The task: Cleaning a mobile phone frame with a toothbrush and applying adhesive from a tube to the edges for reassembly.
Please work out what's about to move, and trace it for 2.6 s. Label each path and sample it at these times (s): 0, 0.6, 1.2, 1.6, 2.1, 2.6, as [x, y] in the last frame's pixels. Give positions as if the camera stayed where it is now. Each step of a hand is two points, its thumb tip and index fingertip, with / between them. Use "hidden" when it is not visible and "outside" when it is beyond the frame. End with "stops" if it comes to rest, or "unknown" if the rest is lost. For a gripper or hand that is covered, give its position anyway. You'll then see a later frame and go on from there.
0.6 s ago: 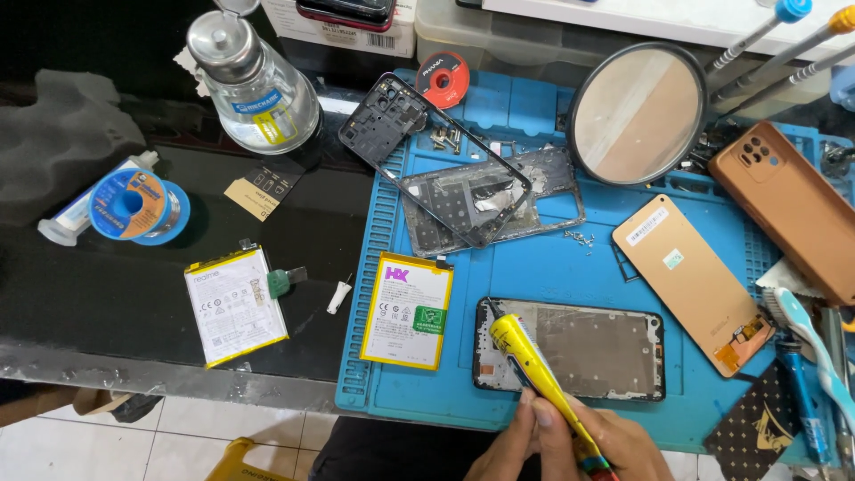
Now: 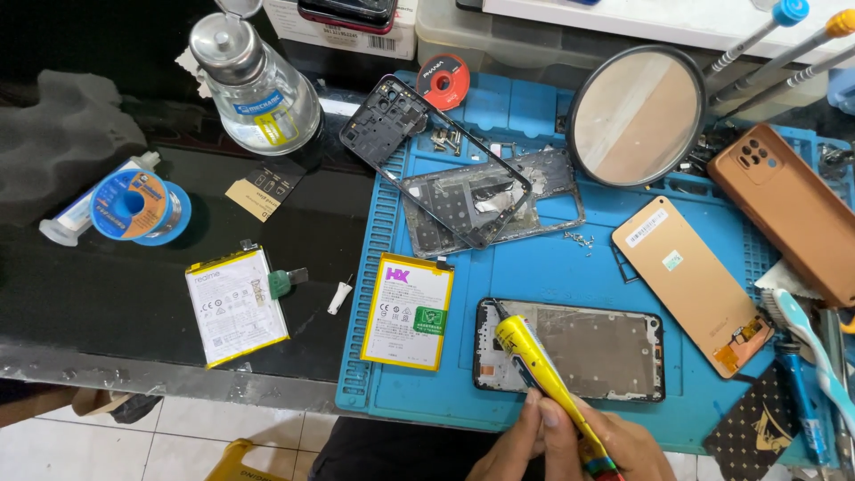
left hand: [558, 415]/[536, 386] [560, 407]/[543, 386] [560, 406]/[542, 387] [566, 411]/[545, 384] [571, 437]/[550, 393] [573, 421]/[550, 387]
right hand: [555, 433]/[563, 389] [558, 427]/[563, 394] [553, 415]/[559, 395] [556, 419]/[559, 398] stops

